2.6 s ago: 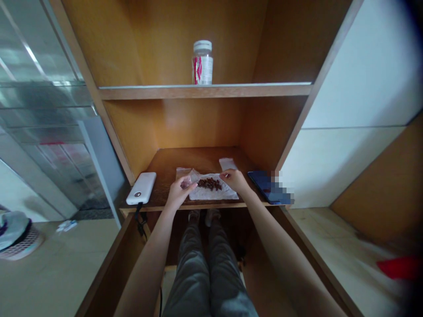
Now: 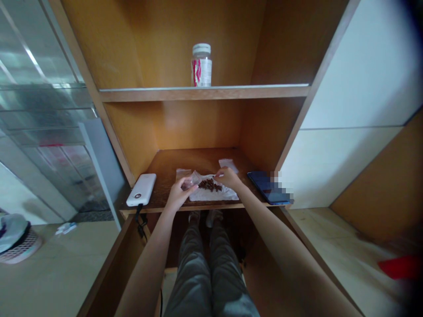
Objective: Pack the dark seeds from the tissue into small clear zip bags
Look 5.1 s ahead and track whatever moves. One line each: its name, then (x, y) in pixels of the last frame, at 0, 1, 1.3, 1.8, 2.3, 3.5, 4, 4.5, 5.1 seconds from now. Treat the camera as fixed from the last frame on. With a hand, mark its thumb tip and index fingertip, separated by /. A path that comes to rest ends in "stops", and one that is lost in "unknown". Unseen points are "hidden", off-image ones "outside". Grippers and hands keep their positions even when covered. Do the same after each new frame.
right hand: (215, 177)/(215, 179) (218, 184)/(218, 184) (216, 181)/(217, 180) (199, 176)/(198, 177) (223, 183)/(223, 183) (221, 183)/(222, 183) (219, 188)/(220, 187) (208, 174)/(208, 176) (204, 174)/(203, 176)

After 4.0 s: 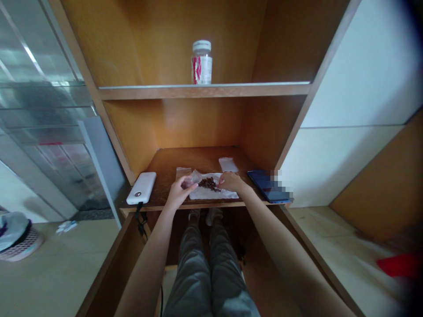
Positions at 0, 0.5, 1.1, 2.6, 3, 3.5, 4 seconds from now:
small clear zip bag: (190, 180) (191, 179) (192, 180) (192, 180) (192, 178) (197, 171) (197, 171)
left hand: (196, 186)/(194, 180) (197, 186)/(194, 180) (197, 186)/(195, 181) (197, 186)/(195, 180) (197, 185)/(193, 177) (190, 179)/(189, 175) (191, 181)/(189, 176)
right hand: (219, 186)/(220, 186) (208, 172)/(208, 174) (204, 173)/(203, 175) (200, 174)/(199, 176) (199, 178)/(198, 178) (209, 165)/(208, 167) (209, 165)/(209, 167)

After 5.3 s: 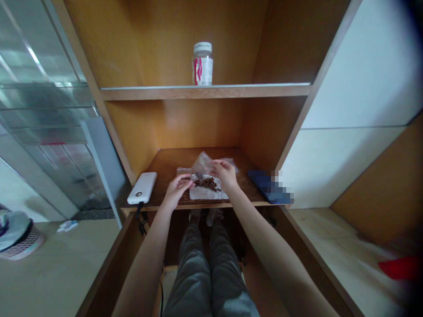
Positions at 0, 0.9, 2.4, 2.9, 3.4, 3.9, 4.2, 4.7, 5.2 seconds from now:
small clear zip bag: (202, 168) (195, 180) (190, 189) (190, 190) (189, 192) (190, 194) (189, 195) (189, 193) (189, 190)
left hand: (192, 182)/(192, 176) (183, 176)/(189, 177) (188, 178)/(189, 180) (190, 180)/(190, 180) (192, 181)/(191, 182) (193, 184)/(192, 184) (193, 184)/(192, 184) (192, 183)/(193, 182) (188, 179)/(189, 180)
right hand: (213, 162)/(214, 164) (205, 170)/(205, 170) (198, 178)/(197, 181) (198, 178)/(197, 182) (195, 181)/(196, 183) (194, 182)/(195, 184) (193, 184)/(194, 185) (195, 181)/(195, 183) (196, 179)/(196, 183)

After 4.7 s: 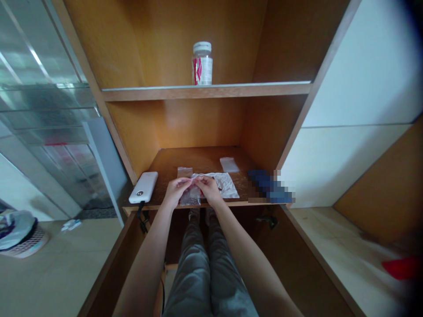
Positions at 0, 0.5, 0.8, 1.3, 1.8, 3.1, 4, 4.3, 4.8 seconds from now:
small clear zip bag: (190, 192) (189, 189) (189, 188) (190, 187) (191, 184) (184, 172) stops
left hand: (192, 182)/(193, 181) (188, 178)/(190, 179) (187, 178)/(189, 178) (186, 177)/(190, 179) (188, 181)/(185, 173) (179, 167)/(175, 163) (188, 180)/(190, 180) stops
right hand: (195, 180)/(196, 183) (196, 179)/(197, 183) (197, 178)/(197, 182) (197, 178)/(198, 183) (201, 174)/(200, 179) (195, 180)/(193, 182) (225, 164)/(227, 161) (223, 167)/(230, 162) (232, 164)/(231, 164)

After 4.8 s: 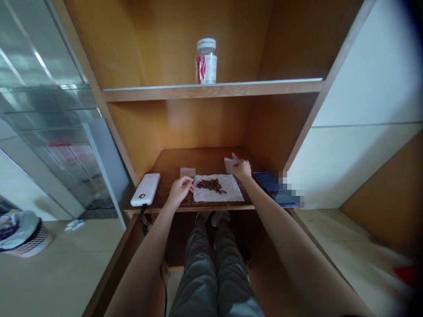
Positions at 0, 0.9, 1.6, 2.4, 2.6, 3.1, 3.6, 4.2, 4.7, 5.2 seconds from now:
small clear zip bag: (232, 162) (209, 182) (200, 183) (191, 188) (191, 189) (193, 190) (194, 189) (195, 186) stops
left hand: (192, 182)/(194, 182) (188, 178)/(189, 178) (192, 175)/(193, 179) (184, 181)/(186, 184) (187, 183)/(188, 185) (194, 189)/(194, 191) (188, 186)/(188, 189) (192, 187)/(194, 189) (195, 186)/(196, 188) (195, 185)/(197, 184)
right hand: (237, 166)/(235, 165) (202, 183)/(199, 185) (200, 185)/(199, 188) (199, 184)/(199, 187) (198, 185)/(198, 189) (196, 188)/(195, 192) (200, 185)/(201, 187) (200, 186)/(200, 188) (200, 187)/(199, 186) (197, 188)/(195, 187)

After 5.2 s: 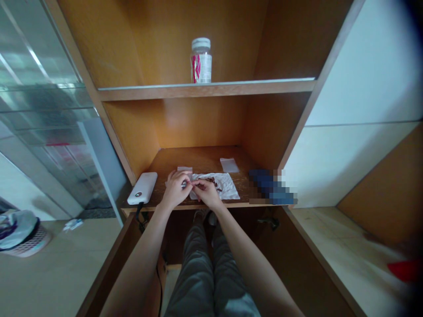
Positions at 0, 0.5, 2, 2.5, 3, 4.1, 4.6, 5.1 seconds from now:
left hand: (190, 183)/(192, 183) (192, 190)/(190, 172) (197, 194)/(190, 178) stops
right hand: (192, 186)/(190, 186) (194, 183)/(191, 183) (223, 189)/(221, 190) (213, 179)/(213, 180) (199, 178)/(198, 180) (204, 180)/(204, 180) (212, 179)/(212, 180) (218, 188)/(218, 186)

